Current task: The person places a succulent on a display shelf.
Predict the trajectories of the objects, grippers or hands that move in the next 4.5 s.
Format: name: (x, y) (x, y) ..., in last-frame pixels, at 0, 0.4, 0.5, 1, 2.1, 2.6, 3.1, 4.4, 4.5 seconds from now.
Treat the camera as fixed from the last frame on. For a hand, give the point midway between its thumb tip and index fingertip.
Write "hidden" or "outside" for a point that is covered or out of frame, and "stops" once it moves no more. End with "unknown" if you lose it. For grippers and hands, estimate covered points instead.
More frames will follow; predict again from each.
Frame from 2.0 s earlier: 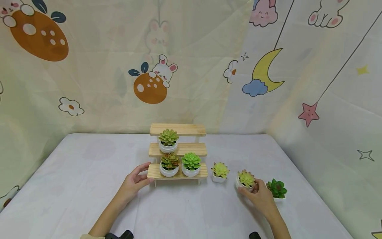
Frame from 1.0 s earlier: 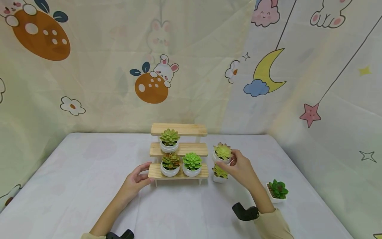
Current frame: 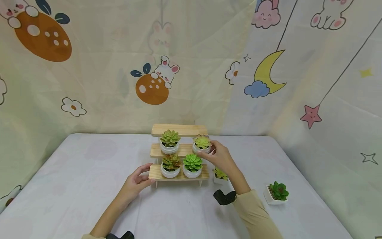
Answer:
pale green succulent in round white pot: (202, 145) (196, 143) (195, 143) stops
right hand: (205, 148) (198, 146) (197, 146) (195, 145) (205, 151) (218, 157) (223, 167) (224, 177) (224, 177)

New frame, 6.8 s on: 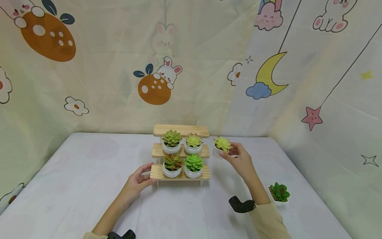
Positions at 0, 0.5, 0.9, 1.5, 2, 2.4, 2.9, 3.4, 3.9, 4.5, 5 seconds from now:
pale green succulent in square white pot: (221, 147) (213, 135) (205, 128) (189, 122) (181, 123) (180, 122) (175, 122) stops
right hand: (226, 149) (218, 137) (210, 129) (194, 122) (186, 122) (183, 121) (178, 120) (177, 121) (177, 120) (185, 120) (205, 140)

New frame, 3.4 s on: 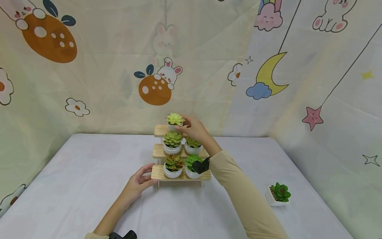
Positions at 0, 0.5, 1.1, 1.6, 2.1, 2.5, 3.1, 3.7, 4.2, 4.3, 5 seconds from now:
right hand: (178, 121) (178, 121) (186, 121) (206, 140) (232, 160) (250, 169) (276, 182) (280, 188) (284, 195) stops

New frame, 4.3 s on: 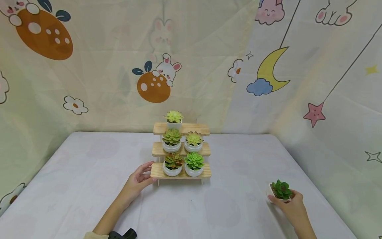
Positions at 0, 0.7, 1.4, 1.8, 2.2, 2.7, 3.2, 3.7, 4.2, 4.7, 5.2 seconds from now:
dark green succulent in square white pot: (279, 191) (279, 191) (277, 188) (270, 180) (257, 168) (242, 150) (227, 136) (212, 123) (202, 119) (196, 119) (194, 120)
right hand: (285, 194) (285, 195) (283, 190) (275, 182) (264, 171) (249, 152) (233, 138) (218, 124) (207, 117) (200, 117) (198, 118)

